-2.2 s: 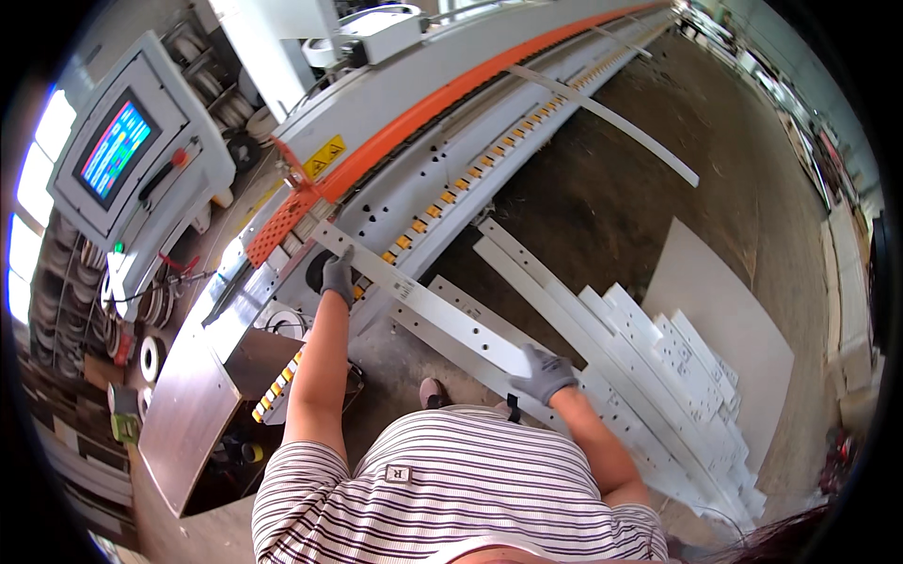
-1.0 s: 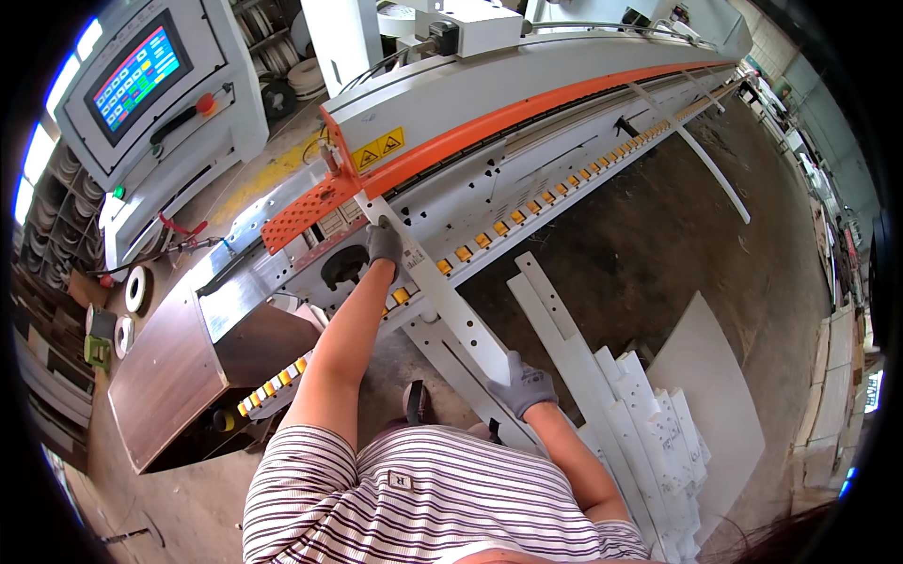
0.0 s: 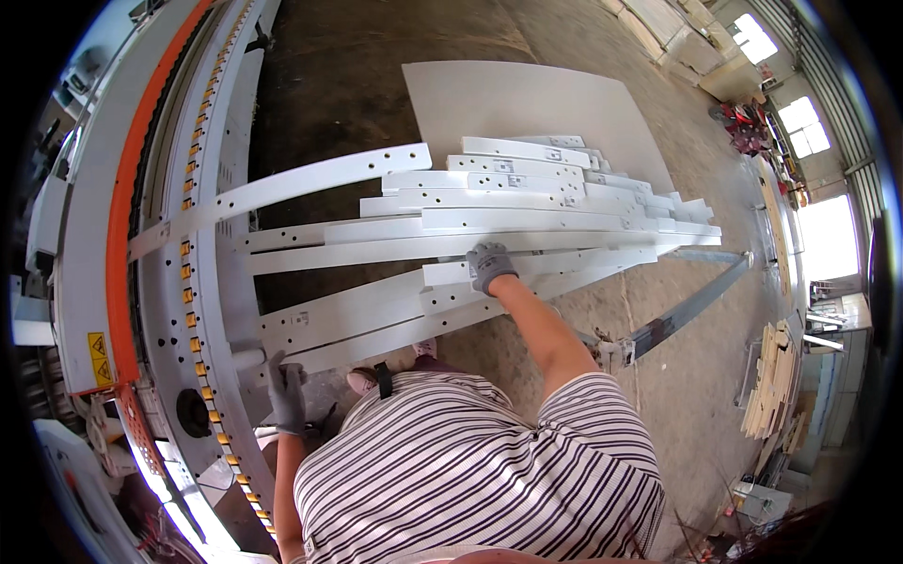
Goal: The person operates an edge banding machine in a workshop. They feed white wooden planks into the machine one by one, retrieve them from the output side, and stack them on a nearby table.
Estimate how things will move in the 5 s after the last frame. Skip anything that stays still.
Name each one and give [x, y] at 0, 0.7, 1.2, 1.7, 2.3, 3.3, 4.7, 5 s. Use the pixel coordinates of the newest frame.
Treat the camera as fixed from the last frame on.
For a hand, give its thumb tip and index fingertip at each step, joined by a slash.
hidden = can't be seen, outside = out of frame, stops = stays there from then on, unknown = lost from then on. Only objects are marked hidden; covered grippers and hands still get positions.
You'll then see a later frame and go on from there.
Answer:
plain white plank: [536, 264] [355, 383] [259, 436] [240, 429] [217, 407] [204, 91] stops
plain white plank: hidden hidden hidden hidden hidden [539, 218] [276, 430] [250, 438]
left hand: [292, 368]/[286, 353] [286, 338]/[283, 329] [207, 379]/[216, 374] [199, 370]/[215, 363] [193, 357]/[209, 359] [252, 383]/[248, 371] [201, 390]/[209, 387] [197, 382]/[210, 371]
right hand: [479, 280]/[473, 258] [393, 315]/[401, 320] [380, 325]/[390, 310] [349, 346]/[364, 331] [348, 326]/[364, 313] [461, 230]/[454, 215] [398, 334]/[407, 312] [365, 350]/[381, 332]

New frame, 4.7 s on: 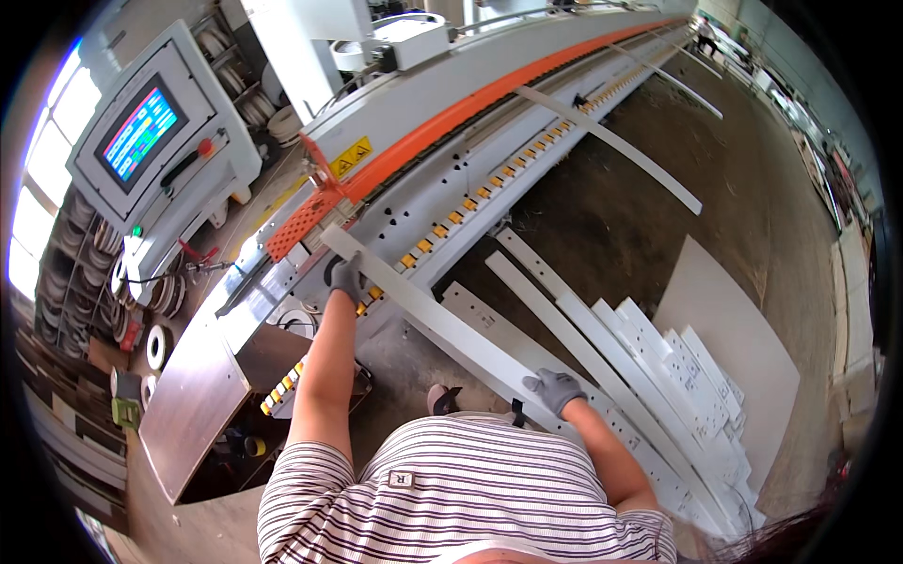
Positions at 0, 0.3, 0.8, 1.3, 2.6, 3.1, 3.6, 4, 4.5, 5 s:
plain white plank: [440, 317] [420, 307] [419, 312] [464, 290] [664, 88] stops
short white plank with holes: hidden hidden hidden hidden [660, 361] [541, 257] [341, 302] [357, 264] [369, 252] [420, 220]
left hand: [352, 251]/[358, 257] [354, 245]/[369, 252] [357, 252]/[366, 258] [395, 217]/[402, 225] [399, 328]/[401, 320] [462, 315]/[460, 304] [338, 288]/[353, 290] [355, 253]/[371, 253] [355, 248]/[377, 253] [414, 218]/[406, 215]
right hand: [521, 380]/[536, 377] [493, 363]/[509, 368] [496, 373]/[513, 382] [529, 340]/[539, 349] [614, 341]/[626, 324] [504, 290]/[522, 269] [522, 365]/[526, 361] [523, 373]/[527, 369] [531, 387]/[534, 383] [539, 387]/[542, 384]

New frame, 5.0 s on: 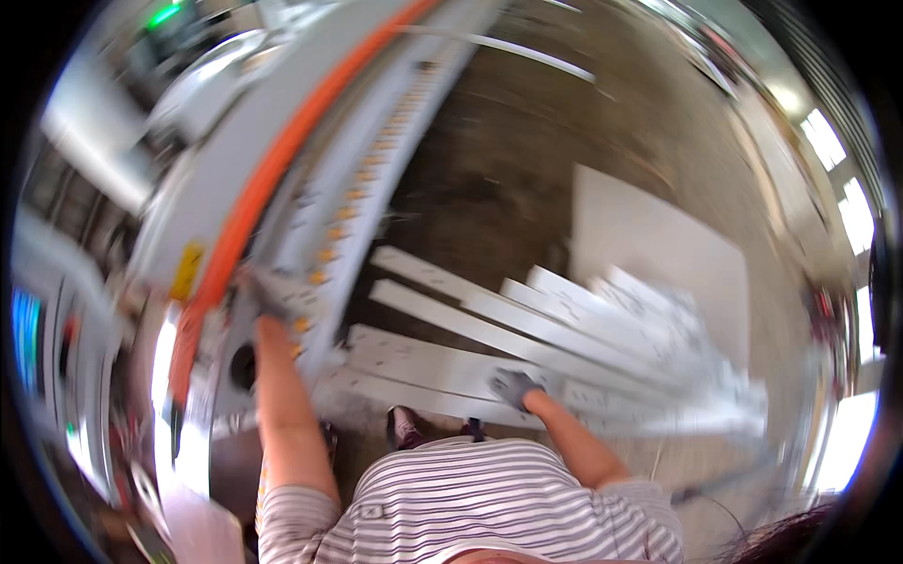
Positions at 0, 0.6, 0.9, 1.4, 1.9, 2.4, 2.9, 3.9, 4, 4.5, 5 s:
short white plank with holes: [289, 293] [457, 9] stops
short white plank with holes: hidden [654, 283] [637, 307] [373, 435] [276, 422] [265, 409] [268, 392] [361, 147] stops
white plank with holes and label: hidden hidden hidden hidden hidden hidden hidden [597, 299] [596, 302] [624, 326] [500, 376]
left hand: [289, 268]/[281, 268] [319, 379]/[315, 365] [350, 404]/[349, 394] [343, 351]/[337, 340] [255, 333]/[262, 330] [249, 335]/[263, 329] [255, 323]/[272, 320] [292, 360]/[287, 344] [314, 382]/[310, 366] [361, 407]/[361, 397] [353, 375]/[361, 368]
right hand: [490, 383]/[492, 374] [577, 287]/[578, 272] [536, 299]/[534, 282] [400, 375]/[402, 343] [373, 378]/[373, 373] [359, 375]/[359, 373] [371, 365]/[371, 366] [538, 301]/[534, 283] [535, 299]/[534, 283] [526, 306]/[531, 287] [466, 378]/[457, 346]

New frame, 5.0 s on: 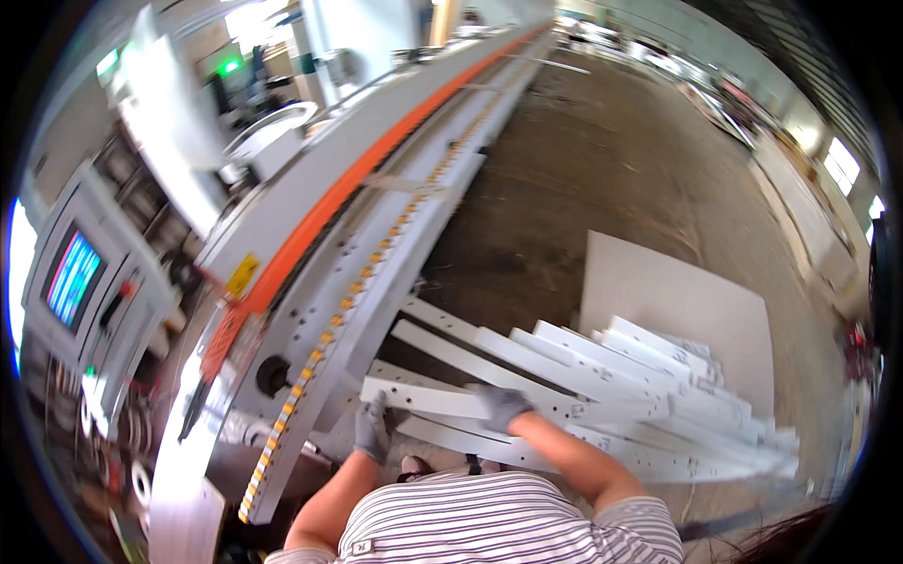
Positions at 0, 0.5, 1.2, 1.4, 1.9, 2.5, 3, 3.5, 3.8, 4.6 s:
white plank with holes and label: [508, 406] [359, 390] [343, 389] [349, 387] [399, 336] [520, 98] stops
plain white plank: hidden hidden hidden hidden hidden [632, 365] [631, 336] [370, 413] [329, 407] [315, 379]
left hand: [379, 394]/[388, 392] [306, 346]/[315, 350] [291, 353]/[307, 362] [296, 347]/[311, 361] [314, 294]/[320, 304] [334, 396]/[336, 384] [404, 384]/[400, 367] [274, 371]/[278, 373] [297, 350]/[309, 352] [294, 348]/[307, 363]
right hand: [483, 423]/[481, 393] [472, 451]/[482, 421] [453, 460]/[465, 432] [457, 457]/[472, 432] [457, 398]/[467, 368] [568, 353]/[575, 340] [458, 389]/[461, 394] [509, 434]/[515, 430] [474, 437]/[493, 435] [464, 437]/[485, 439]

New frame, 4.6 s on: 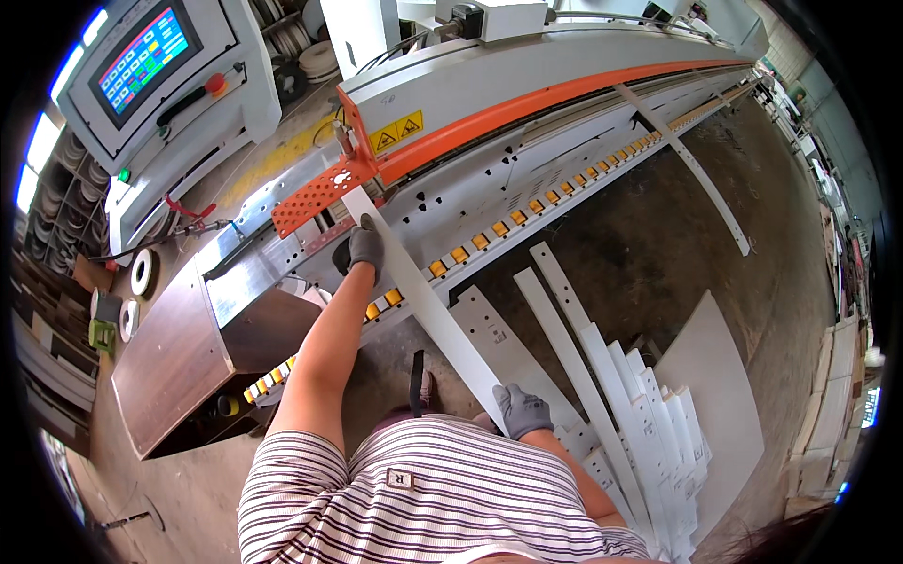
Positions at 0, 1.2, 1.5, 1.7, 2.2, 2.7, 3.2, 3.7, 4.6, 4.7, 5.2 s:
plain white plank: [426, 302] [715, 141] stops
long white plank: hidden [621, 431] [611, 425] [598, 435] [503, 392] [476, 359] [476, 360] [475, 370] [742, 183] stops
left hand: [363, 213]/[368, 232] [377, 252]/[383, 240] [396, 316]/[402, 306] [436, 328]/[438, 320] [385, 249]/[395, 258] [374, 208]/[382, 215] [368, 204]/[369, 222] [366, 211]/[367, 232] [398, 222]/[403, 214] [394, 252]/[400, 242] [395, 318]/[402, 307]
right hand: [496, 388]/[509, 396] [573, 360]/[583, 348] [571, 367]/[584, 356] [548, 382]/[557, 376] [539, 428]/[546, 430] [511, 393]/[522, 399] [509, 395]/[518, 401] [515, 403]/[522, 411] [571, 369]/[577, 356] [591, 375]/[599, 361] [592, 380]/[600, 366]

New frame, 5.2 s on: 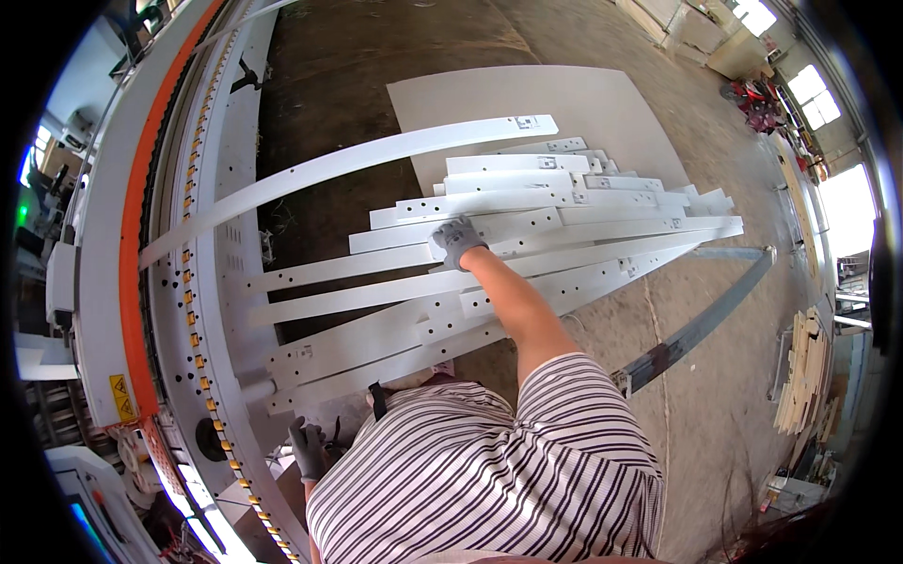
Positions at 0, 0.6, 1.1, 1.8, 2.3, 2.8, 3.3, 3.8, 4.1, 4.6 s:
short white plank with holes: [497, 230] [226, 465] [227, 488] [201, 484] [196, 436] [159, 176] stops
short white plank: hidden hidden hidden hidden hidden [518, 187] [513, 180] [522, 196] [518, 201] [426, 241]
short white plank: hidden hidden hidden hidden hidden [525, 167] [521, 165] [531, 185] [529, 191] [459, 242]
left hand: [311, 428]/[304, 417] [325, 364]/[299, 348] [233, 417]/[238, 411] [219, 420]/[234, 409] [207, 382]/[223, 385] [187, 369]/[191, 363] [301, 444]/[299, 440] [312, 445]/[311, 443] [318, 448]/[317, 444] [334, 404]/[329, 395]
right hand: [447, 252]/[437, 237] [285, 405]/[254, 376] [306, 391]/[316, 392] [281, 403]/[299, 414] [270, 367]/[286, 379] [335, 264]/[335, 260] [461, 187]/[457, 163] [473, 206]/[461, 183] [476, 212]/[468, 199] [435, 243]/[414, 206]

